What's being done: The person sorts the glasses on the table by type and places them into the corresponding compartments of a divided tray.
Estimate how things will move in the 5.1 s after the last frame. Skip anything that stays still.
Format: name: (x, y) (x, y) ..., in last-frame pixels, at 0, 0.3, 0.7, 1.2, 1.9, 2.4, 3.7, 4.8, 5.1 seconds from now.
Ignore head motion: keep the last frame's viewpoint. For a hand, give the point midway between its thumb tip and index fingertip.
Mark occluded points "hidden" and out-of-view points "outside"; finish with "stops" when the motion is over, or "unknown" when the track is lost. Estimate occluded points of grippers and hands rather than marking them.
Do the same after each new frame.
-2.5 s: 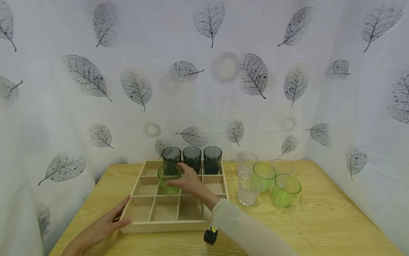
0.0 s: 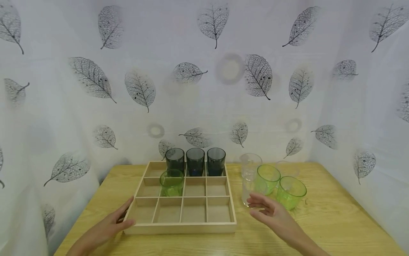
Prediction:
green glass: (291, 193) (291, 193) (291, 193) (291, 193) (291, 193) (291, 193) (286, 216) (253, 211) (246, 205)
right hand: (250, 202) (262, 205) (280, 210) (307, 202) (303, 185) (294, 187) (287, 211) (253, 202) (246, 195)

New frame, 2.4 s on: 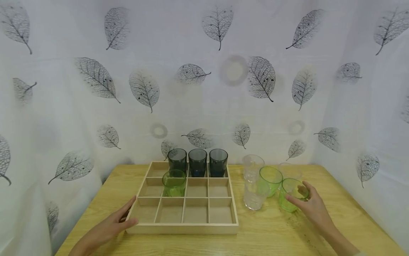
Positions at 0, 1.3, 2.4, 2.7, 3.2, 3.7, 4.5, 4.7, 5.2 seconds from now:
green glass: (293, 195) (288, 217) (256, 212) (248, 206) (235, 196) (220, 186) (206, 177) (204, 175) (198, 179)
right hand: (297, 189) (290, 213) (256, 203) (248, 196) (235, 187) (219, 176) (207, 168) (205, 167) (197, 172)

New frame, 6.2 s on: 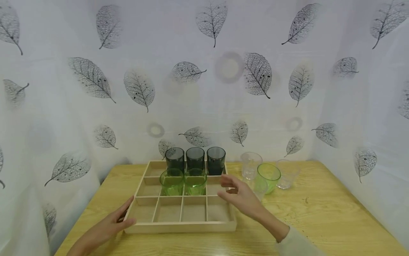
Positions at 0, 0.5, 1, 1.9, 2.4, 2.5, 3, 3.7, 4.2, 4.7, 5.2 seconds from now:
green glass: (268, 178) (268, 178) (268, 178) (268, 178) (268, 178) (268, 178) (268, 178) (267, 178) (268, 178) (276, 188) (281, 204)
right hand: (219, 185) (238, 193) (254, 197) (276, 199) (281, 188) (282, 186) (277, 179) (274, 173) (272, 174) (282, 182) (284, 197)

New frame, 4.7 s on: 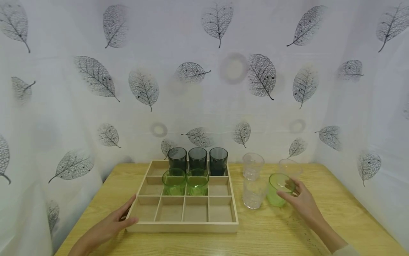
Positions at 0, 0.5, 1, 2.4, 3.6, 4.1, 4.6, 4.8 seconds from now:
green glass: (279, 190) (283, 206) (277, 216) (231, 191) (220, 182) stops
right hand: (284, 184) (287, 199) (279, 210) (232, 184) (223, 177) (228, 179) (241, 195) (247, 198)

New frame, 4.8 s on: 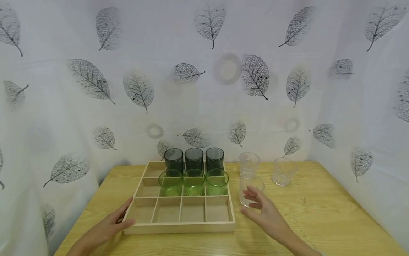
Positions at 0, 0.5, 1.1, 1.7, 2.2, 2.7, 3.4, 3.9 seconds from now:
clear glass: (251, 191) (251, 191) (251, 191) (251, 191) (251, 191) (249, 191) (250, 193) (253, 201)
right hand: (243, 197) (260, 200) (273, 201) (272, 192) (262, 186) (252, 184) (253, 186) (254, 192)

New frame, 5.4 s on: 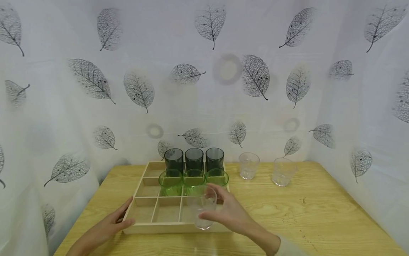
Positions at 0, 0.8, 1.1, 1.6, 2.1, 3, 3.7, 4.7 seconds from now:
clear glass: (203, 208) (173, 200) (166, 202) (166, 206) stops
right hand: (202, 199) (173, 191) (165, 194) (169, 202) (188, 199) (241, 194) (279, 189) (295, 173)

